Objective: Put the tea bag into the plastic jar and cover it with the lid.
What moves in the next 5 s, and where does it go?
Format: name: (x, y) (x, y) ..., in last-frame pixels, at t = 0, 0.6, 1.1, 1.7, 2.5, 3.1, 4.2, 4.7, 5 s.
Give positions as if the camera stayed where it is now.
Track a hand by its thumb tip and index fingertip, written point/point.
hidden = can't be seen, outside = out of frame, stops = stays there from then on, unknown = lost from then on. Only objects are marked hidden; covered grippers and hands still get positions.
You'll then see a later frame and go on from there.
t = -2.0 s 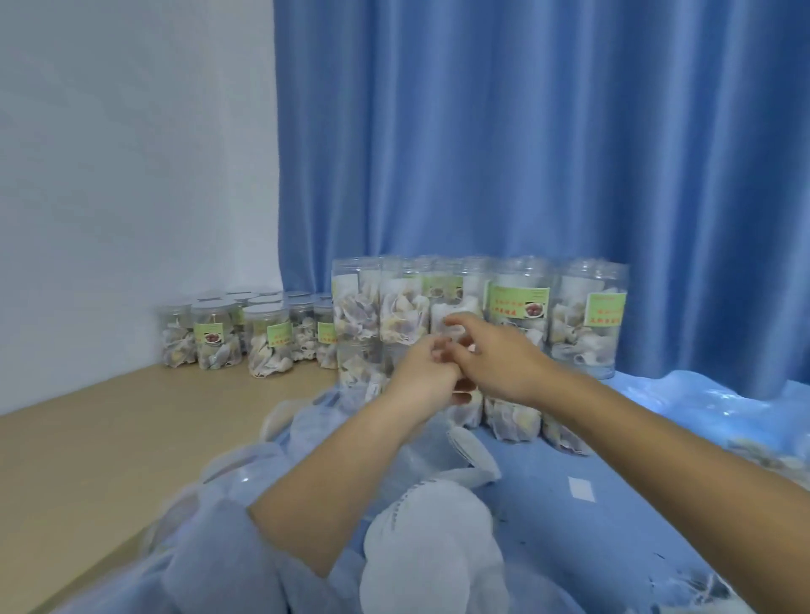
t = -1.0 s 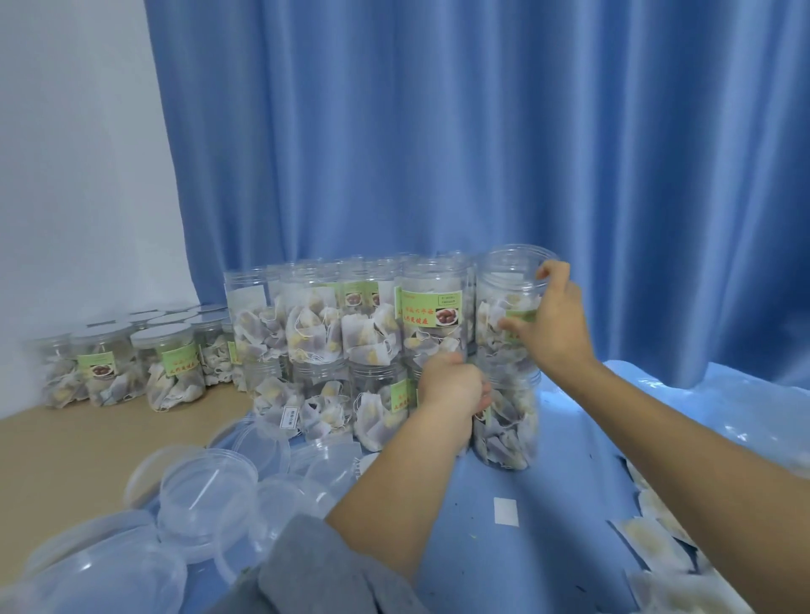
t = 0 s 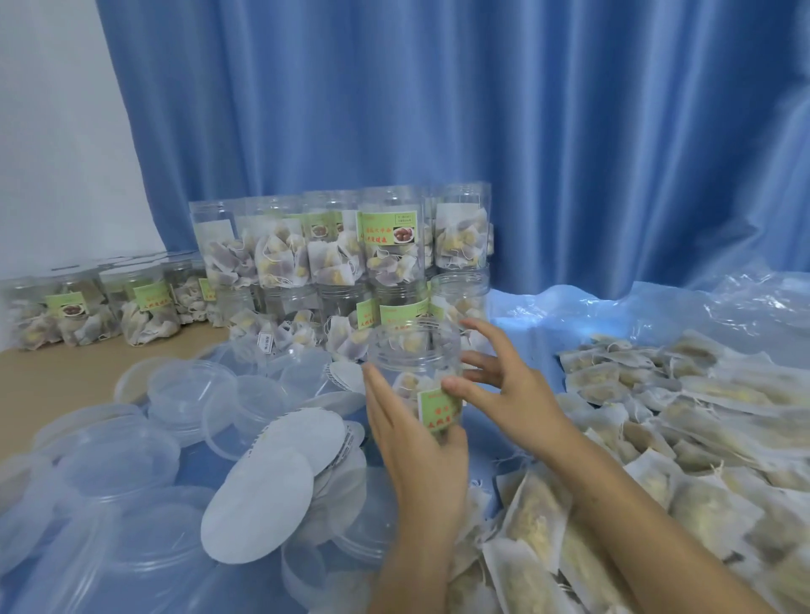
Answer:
clear plastic jar with green label: (415, 373) (412, 381) (413, 383) (439, 370) (439, 370) (439, 370) (439, 370) (436, 386) (434, 393)
white tea bag: (537, 513) (536, 524) (413, 316) hidden hidden hidden hidden hidden hidden
clear plastic lid: hidden hidden hidden hidden (369, 471) (356, 329) (423, 298) (434, 322) (438, 338)
round white seal liner: (257, 504) (257, 504) (257, 504) (257, 504) (276, 477) (316, 369) (412, 301) (427, 322) (432, 341)
left hand: (452, 416)/(369, 356) (444, 420)/(379, 398) (438, 420)/(384, 398) (327, 409)/(329, 380) (276, 445)/(245, 451) (301, 373)/(314, 358) (350, 367)/(352, 377) (352, 378)/(354, 379) (370, 380)/(374, 372)
right hand: (438, 382)/(454, 321) (521, 521)/(501, 480) (430, 296)/(428, 290) (366, 413)/(382, 400) (340, 529)/(344, 422) (322, 400)/(363, 281) (387, 337)/(418, 249) (398, 352)/(421, 295) (407, 378)/(429, 292)

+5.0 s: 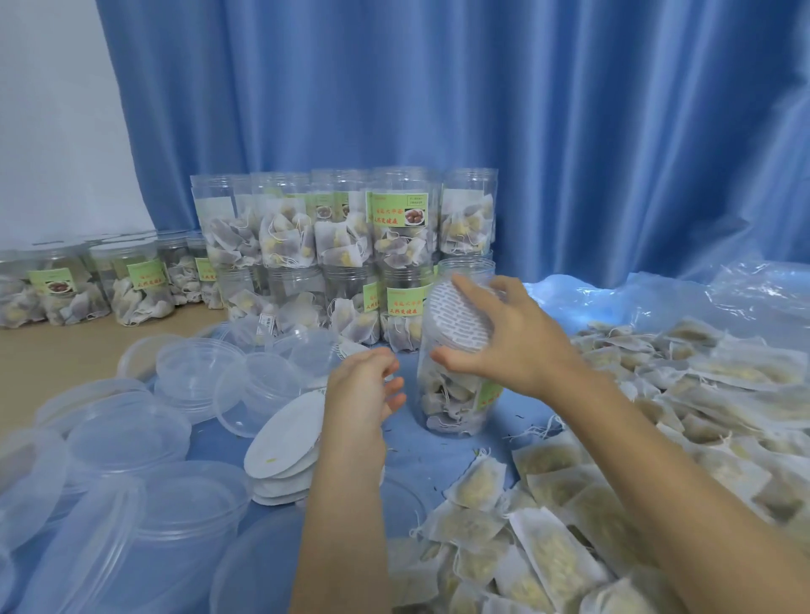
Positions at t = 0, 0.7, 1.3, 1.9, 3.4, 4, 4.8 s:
clear plastic jar with green label: (458, 367) (391, 323) (383, 332) (392, 317) outside (181, 281) (181, 281)
clear plastic lid: (461, 315) (462, 299) (464, 319) (458, 273) outside (174, 246) (174, 246)
round white seal liner: (461, 315) (468, 298) (466, 319) (460, 272) outside (170, 243) (170, 243)
left hand: (392, 356)/(396, 348) (356, 314)/(343, 310) (350, 321)/(343, 318) (347, 316)/(356, 324) outside (50, 359)/(29, 326) (405, 232)/(385, 212)
right hand: (431, 353)/(450, 270) (479, 286)/(474, 236) (471, 292)/(455, 271) (445, 308)/(460, 237) outside (59, 349)/(48, 284) (394, 242)/(383, 205)

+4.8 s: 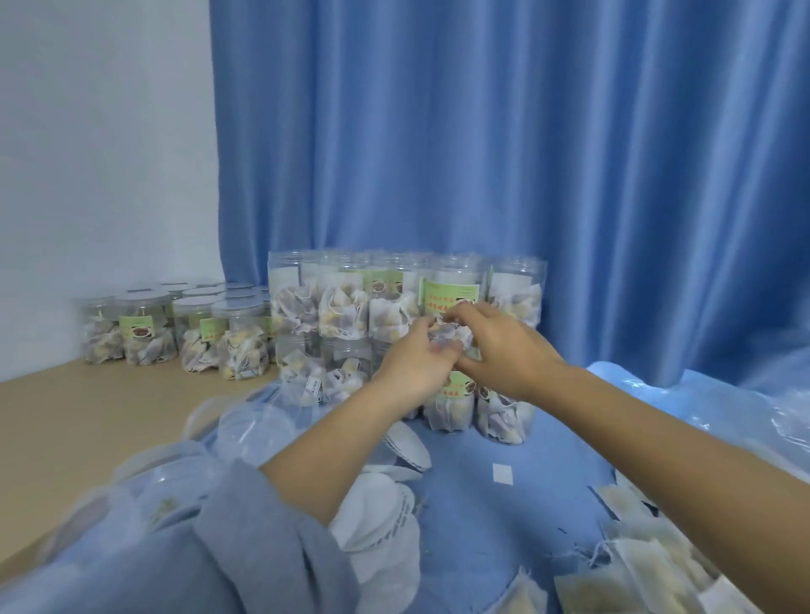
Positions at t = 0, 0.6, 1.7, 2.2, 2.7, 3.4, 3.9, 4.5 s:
clear plastic jar with green label: (504, 410) (502, 398) (468, 481) stops
white tea bag: hidden hidden outside (486, 382) hidden hidden hidden hidden
clear plastic lid: hidden hidden hidden outside outside (431, 520) (435, 501) (436, 483)
round white seal liner: hidden hidden hidden hidden (330, 537) (349, 519) (343, 524) (426, 445)
left hand: (460, 339)/(441, 314) (449, 364)/(439, 361) (446, 490)/(459, 493) (373, 456)/(384, 451) (305, 485)/(308, 473) (304, 505)/(308, 518) (335, 487)/(329, 480) (398, 443)/(399, 442)
right hand: (448, 347)/(440, 309) (502, 388)/(499, 353) outside/(475, 601) (492, 379)/(481, 369) (393, 558)/(434, 574) (456, 451)/(464, 464) (467, 440)/(477, 456) (469, 419)/(455, 421)

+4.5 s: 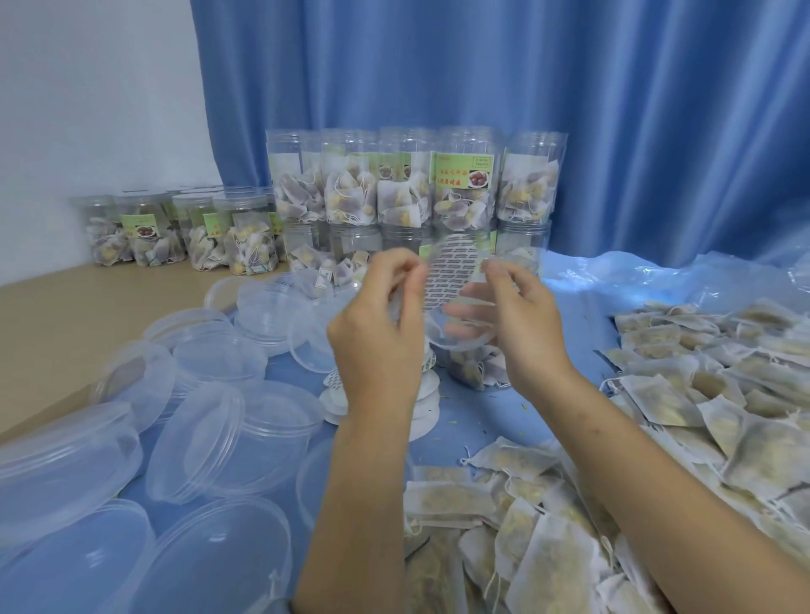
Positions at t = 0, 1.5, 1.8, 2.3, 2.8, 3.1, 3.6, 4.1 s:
clear plastic jar with green label: (478, 339) (488, 324) (488, 326) (494, 264) (383, 302) (377, 308) (381, 306) (350, 232)
clear plastic lid: (458, 304) (487, 256) (489, 263) (538, 203) (455, 270) (445, 277) (449, 274) (380, 141)
round white seal liner: (448, 272) (483, 256) (485, 263) (541, 205) (460, 273) (451, 280) (455, 277) (385, 141)
left hand: (421, 266)/(422, 267) (430, 311)/(423, 277) (416, 315)/(415, 290) (424, 287)/(405, 295) (341, 297)/(343, 293) (335, 300)/(346, 306) (336, 303)/(341, 300) (287, 233)/(335, 249)
right hand: (488, 261)/(473, 266) (466, 277)/(470, 234) (469, 281)/(475, 242) (496, 249)/(528, 168) (453, 310)/(443, 216) (451, 339)/(432, 230) (429, 324)/(427, 218) (344, 221)/(389, 175)

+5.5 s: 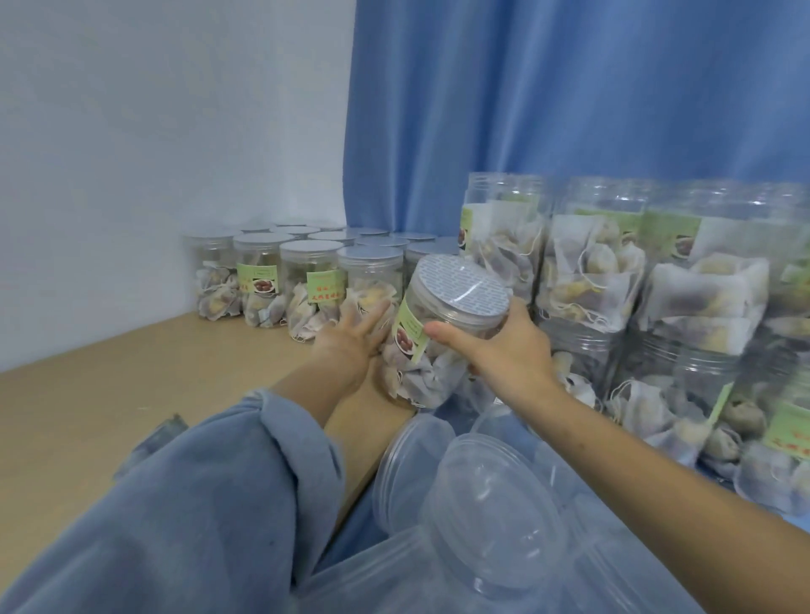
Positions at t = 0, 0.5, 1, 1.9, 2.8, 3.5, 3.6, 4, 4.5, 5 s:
clear plastic jar with green label: (371, 289) (349, 299) stops
clear plastic jar with green label: (439, 335) (408, 337) (408, 304) (413, 312) stops
clear plastic lid: (371, 254) (353, 254) stops
clear plastic lid: (461, 287) (410, 276) (409, 261) (422, 264) stops
round white seal liner: (371, 253) (352, 250) (352, 250) (352, 250) (352, 250) hidden hidden hidden hidden hidden
round white seal liner: (462, 284) (411, 273) (409, 258) (424, 259) (424, 259) hidden hidden hidden hidden hidden
left hand: (355, 357)/(391, 308) (339, 361)/(328, 322) (403, 341)/(402, 328) (739, 332)/(783, 328) outside outside outside unknown
right hand: (424, 325)/(481, 288) (371, 298)/(435, 301) (404, 333)/(390, 331) (743, 274)/(682, 308) outside outside outside unknown

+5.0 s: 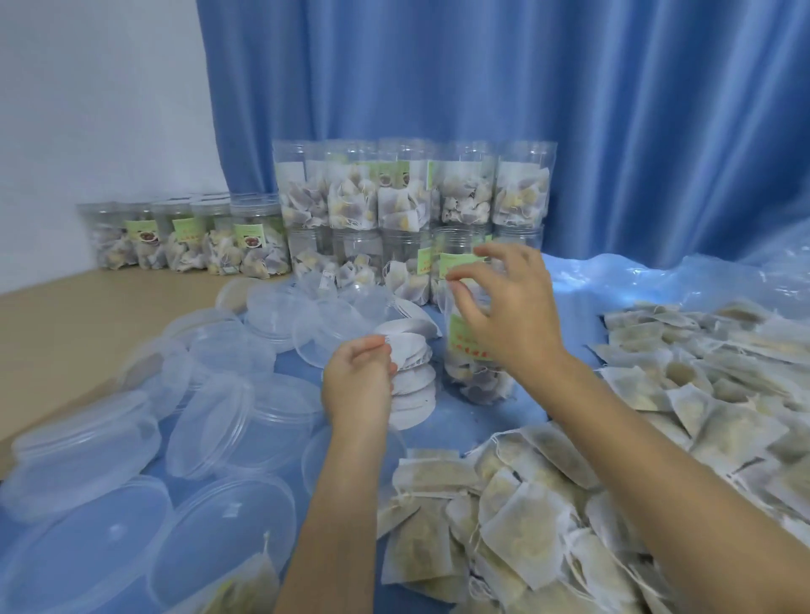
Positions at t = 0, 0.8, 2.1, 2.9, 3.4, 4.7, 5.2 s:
clear plastic jar with green label: (477, 344) (477, 344) (477, 344) (477, 344) (477, 344) (478, 256) (450, 285)
clear plastic lid: (348, 462) (368, 462) (331, 358) (343, 350) (387, 301) (519, 237) (496, 276)
round white seal liner: (353, 357) (350, 351) (365, 391) (356, 347) (383, 304) (513, 244) (497, 281)
left hand: (384, 351)/(386, 341) (343, 381)/(349, 366) (298, 362)/(307, 365) (295, 346)/(304, 344) (366, 283)/(379, 275) (487, 315)/(472, 209) (451, 349)/(462, 226)
right hand: (456, 279)/(453, 274) (345, 470)/(359, 400) (373, 403)/(381, 356) (392, 335)/(375, 341) (368, 310)/(378, 237) (500, 285)/(505, 193) (505, 341)/(475, 245)

